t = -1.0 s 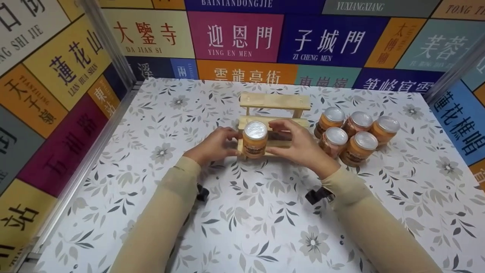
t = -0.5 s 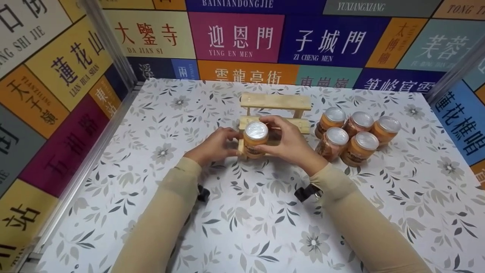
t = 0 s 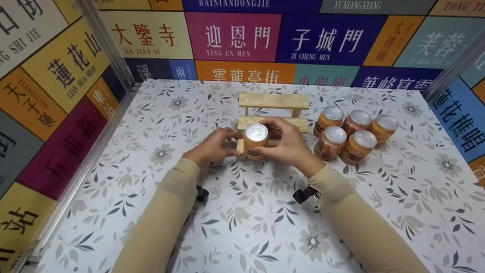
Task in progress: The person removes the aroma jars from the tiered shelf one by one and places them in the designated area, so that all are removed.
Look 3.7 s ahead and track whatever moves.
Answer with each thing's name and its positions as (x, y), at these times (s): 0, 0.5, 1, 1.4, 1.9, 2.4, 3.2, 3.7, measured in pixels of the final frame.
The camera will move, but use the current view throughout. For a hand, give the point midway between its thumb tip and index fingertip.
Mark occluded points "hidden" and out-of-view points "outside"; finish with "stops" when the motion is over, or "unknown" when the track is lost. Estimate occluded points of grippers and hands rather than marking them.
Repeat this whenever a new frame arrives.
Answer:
orange aroma jar with silver lid: (255, 141) (271, 145) (295, 147) (324, 141) (359, 139) (390, 140) (397, 145) (388, 150)
right hand: (261, 133) (276, 138) (303, 140) (333, 134) (371, 129) (400, 130) (406, 137) (397, 140)

